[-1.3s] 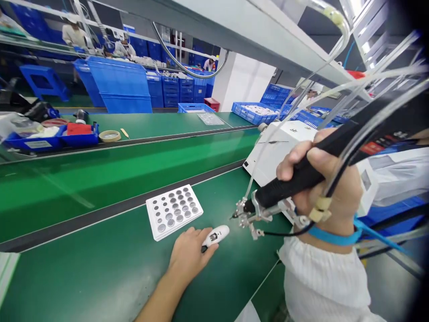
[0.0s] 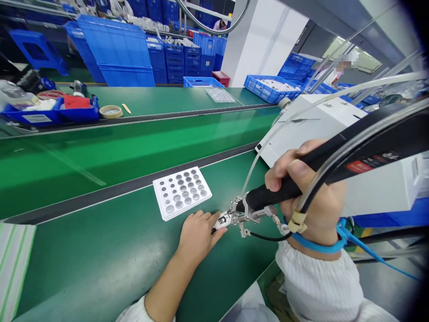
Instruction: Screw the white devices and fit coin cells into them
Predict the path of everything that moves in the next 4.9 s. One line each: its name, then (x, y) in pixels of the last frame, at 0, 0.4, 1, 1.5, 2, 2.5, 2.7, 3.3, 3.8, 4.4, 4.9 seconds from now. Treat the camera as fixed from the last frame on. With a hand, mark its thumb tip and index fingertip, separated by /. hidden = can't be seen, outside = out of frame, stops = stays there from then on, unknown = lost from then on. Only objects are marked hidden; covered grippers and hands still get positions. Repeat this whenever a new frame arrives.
white handheld device: (223, 221) (226, 220) (226, 219) (229, 216) (230, 228) hidden (90, 273) (85, 268) (69, 285) hidden hidden
black electric screwdriver: (312, 174) (345, 211) (331, 205) (328, 212) (332, 185) (338, 147) stops
silver coin cell: hidden hidden hidden hidden hidden hidden hidden (168, 206) (144, 222) (143, 227) (146, 228)
left hand: (225, 228)/(223, 213) (223, 228)/(220, 214) (223, 228)/(219, 213) (224, 228)/(219, 214) (220, 230)/(221, 218) (109, 211)/(137, 213) (120, 206)/(138, 201) (118, 206)/(140, 200) (117, 209)/(145, 202) (109, 221)/(154, 203) (116, 221)/(158, 204)
right hand: (291, 163)/(304, 156) (380, 195)/(404, 180) (330, 193)/(360, 180) (310, 194)/(341, 183) unknown

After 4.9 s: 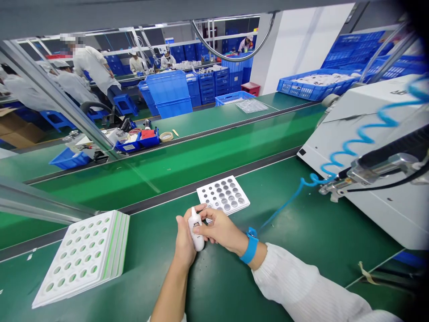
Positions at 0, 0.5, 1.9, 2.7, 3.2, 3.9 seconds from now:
white handheld device: (196, 230) (169, 162) (189, 164) stops
left hand: (178, 215)/(203, 207) (174, 172)/(166, 160) (187, 196)/(187, 196) stops
right hand: (192, 230)/(197, 221) (197, 230)/(193, 220) (190, 236)/(206, 240) (188, 237)/(204, 242) stops

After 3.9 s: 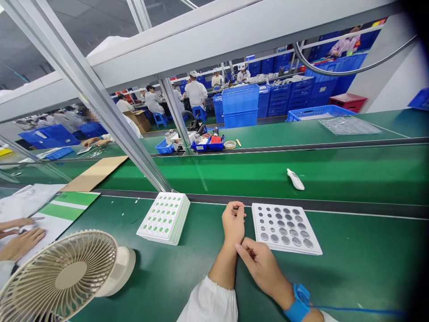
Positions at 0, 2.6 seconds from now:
left hand: (242, 207)/(242, 206) (340, 263)/(337, 265)

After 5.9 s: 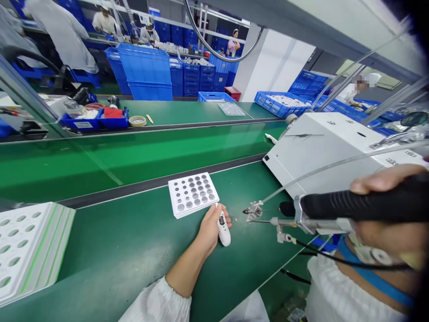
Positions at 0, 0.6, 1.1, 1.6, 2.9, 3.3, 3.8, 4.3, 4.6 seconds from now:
white handheld device: (223, 227) (135, 241) (143, 227) (138, 230) (130, 235) (132, 233) (142, 228) (146, 232) (153, 230)
black electric screwdriver: (323, 213) (319, 165) stops
silver coin cell: hidden hidden (181, 207) (166, 216) (162, 222) (161, 222) (161, 222) (163, 225) (163, 226)
left hand: (223, 204)/(225, 210) (149, 206)/(165, 211) (154, 202)/(168, 207) (146, 203)/(161, 205) (139, 207)/(166, 202) (139, 208)/(165, 203) (143, 213)/(169, 203) (146, 218)/(171, 205) (148, 216)/(174, 204)

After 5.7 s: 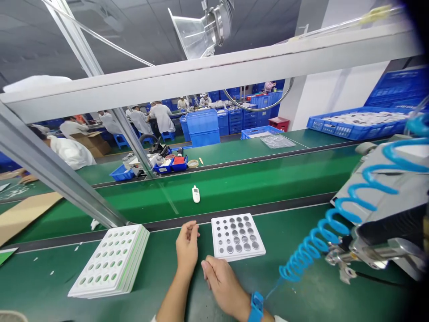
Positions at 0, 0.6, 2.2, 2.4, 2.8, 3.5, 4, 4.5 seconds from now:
white handheld device: (95, 224) hidden (197, 197) (254, 270) (278, 291) (270, 280) stops
black electric screwdriver: (395, 227) (395, 227) (395, 227) (395, 227) outside (399, 292) (387, 296) hidden
left hand: (195, 225)/(196, 222) (198, 232)/(199, 229) (194, 196)/(191, 192) (248, 232)/(249, 232) (281, 262)/(278, 262) (274, 254)/(278, 262) stops
right hand: (203, 261)/(207, 280) (203, 263)/(205, 279) (222, 271)/(220, 283) unknown

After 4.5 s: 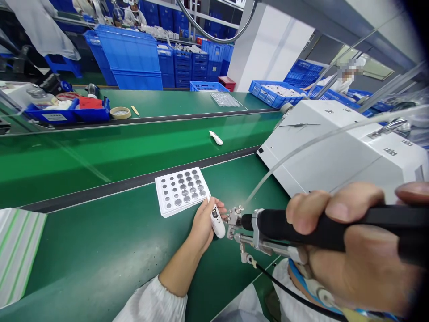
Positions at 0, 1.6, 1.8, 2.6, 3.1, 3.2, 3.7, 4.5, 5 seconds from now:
white handheld device: (217, 219) (147, 229) (146, 224) (149, 222) (149, 224) (148, 224) (148, 225) (154, 229) (123, 217)
silver coin cell: hidden hidden hidden (181, 205) (150, 218) (148, 219) (150, 220) (154, 225) (123, 211)
left hand: (216, 196)/(218, 203) (145, 204)/(154, 209) (139, 197)/(151, 203) (141, 196)/(155, 202) (135, 198)/(156, 206) (133, 198)/(156, 205) (132, 203)/(158, 206) (137, 207)/(169, 202) (125, 187)/(124, 181)

